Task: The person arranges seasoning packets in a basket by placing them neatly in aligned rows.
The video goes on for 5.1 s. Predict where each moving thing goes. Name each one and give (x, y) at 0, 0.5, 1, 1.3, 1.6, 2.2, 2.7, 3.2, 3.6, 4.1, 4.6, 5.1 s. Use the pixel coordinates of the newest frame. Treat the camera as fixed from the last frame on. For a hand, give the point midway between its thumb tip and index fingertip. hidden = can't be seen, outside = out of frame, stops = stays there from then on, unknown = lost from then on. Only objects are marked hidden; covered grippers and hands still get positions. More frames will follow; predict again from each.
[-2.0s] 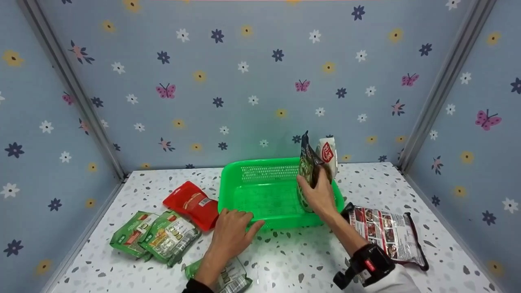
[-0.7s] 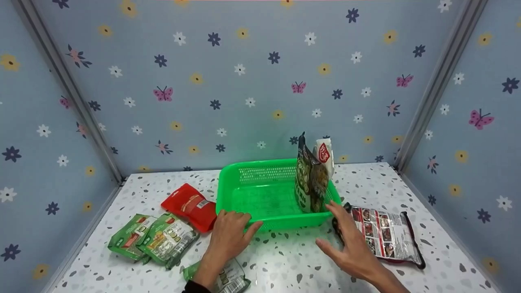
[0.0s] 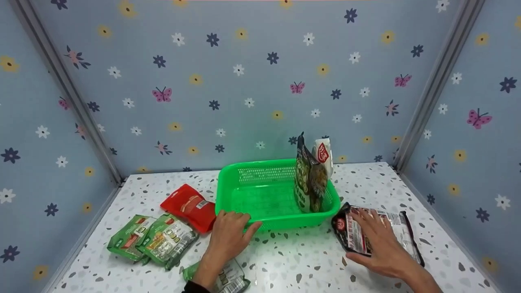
black and red fish seasoning packet: (380, 234) (379, 234) (379, 234) (379, 234) (379, 233) (380, 231) (364, 242) (328, 239) (313, 240) (298, 213) (296, 212) (297, 217)
left hand: (248, 222) (248, 223) (248, 223) (247, 223) (248, 222) (248, 223) (248, 223) (248, 222) (253, 213) (262, 203) (276, 220) (272, 218)
right hand: (342, 228) (346, 233) (344, 232) (343, 234) (348, 233) (356, 234) (345, 246) (326, 236) (321, 230) (310, 197) (306, 195) (303, 200)

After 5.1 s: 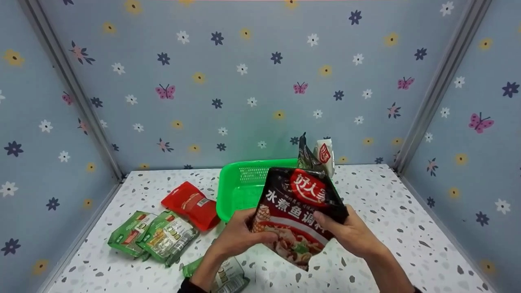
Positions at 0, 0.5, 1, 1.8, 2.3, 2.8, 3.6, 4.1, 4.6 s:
black and red fish seasoning packet: (298, 216) (297, 213) (297, 214) (315, 195) (322, 183) (301, 162) (284, 176) (289, 175) (289, 178)
left hand: (273, 217) (270, 213) (272, 215) (252, 207) (248, 219) stops
right hand: (304, 200) (302, 203) (301, 202) (320, 190) (327, 179) (302, 161) (288, 177) (290, 179) (288, 183)

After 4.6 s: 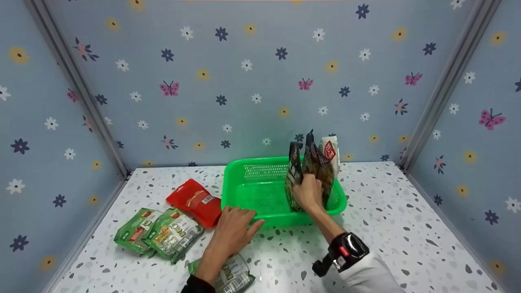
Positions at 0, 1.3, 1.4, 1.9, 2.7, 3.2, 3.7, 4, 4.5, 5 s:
right hand: (293, 181) (286, 191) (286, 191) (287, 192) (287, 187) (292, 184) (293, 185) (294, 184) (290, 182) (285, 187)

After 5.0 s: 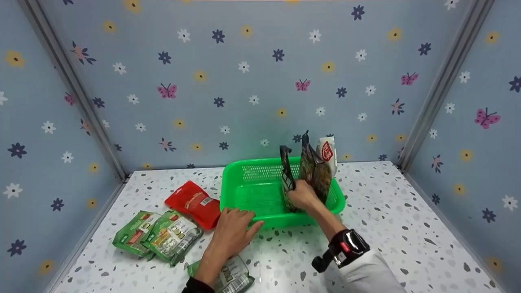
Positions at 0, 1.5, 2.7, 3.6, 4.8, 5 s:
right hand: (283, 188) (291, 183) (291, 171) (293, 184) (283, 183) (282, 184)

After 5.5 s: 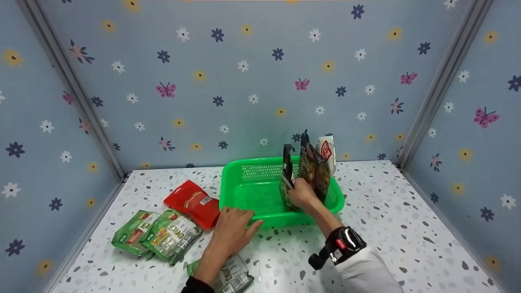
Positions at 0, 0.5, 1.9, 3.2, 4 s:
right hand: (284, 186) (287, 188) (283, 179) (283, 175) (284, 187)

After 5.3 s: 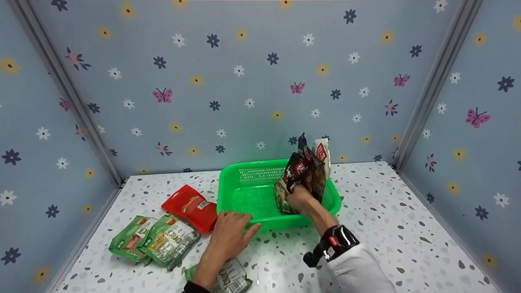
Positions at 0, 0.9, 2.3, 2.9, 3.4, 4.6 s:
left hand: (250, 221) (250, 221) (250, 221) (249, 221) (250, 221) (195, 183)
right hand: (285, 190) (285, 188) (286, 177) (279, 205) (268, 217) (267, 216)

